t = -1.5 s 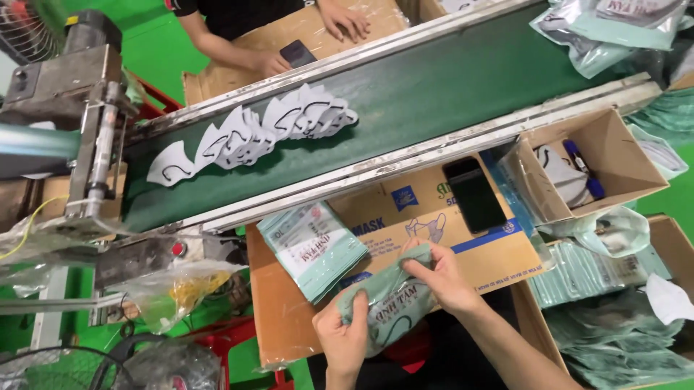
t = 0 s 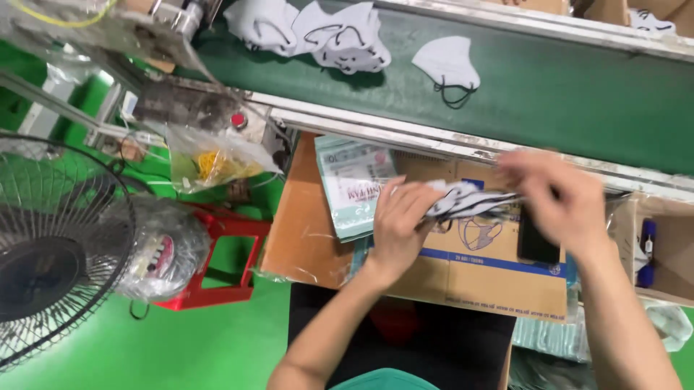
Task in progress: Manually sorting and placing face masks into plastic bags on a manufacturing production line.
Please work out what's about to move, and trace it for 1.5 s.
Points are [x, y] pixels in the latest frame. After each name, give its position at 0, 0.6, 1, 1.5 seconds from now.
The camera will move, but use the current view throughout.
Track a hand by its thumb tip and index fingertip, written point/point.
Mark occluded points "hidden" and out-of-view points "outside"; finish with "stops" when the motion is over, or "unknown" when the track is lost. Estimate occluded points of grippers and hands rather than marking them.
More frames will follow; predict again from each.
stack of white face masks with black loops: [468, 202] [456, 240] [487, 246] [469, 242]
single white face mask: [447, 64] [444, 210] hidden hidden
left hand: [434, 212]/[439, 191] [420, 242]/[427, 220] [472, 262]/[455, 201] [435, 258]/[431, 217]
right hand: [516, 168]/[502, 157] [479, 209]/[469, 199] [484, 261]/[520, 212] [484, 247]/[487, 226]

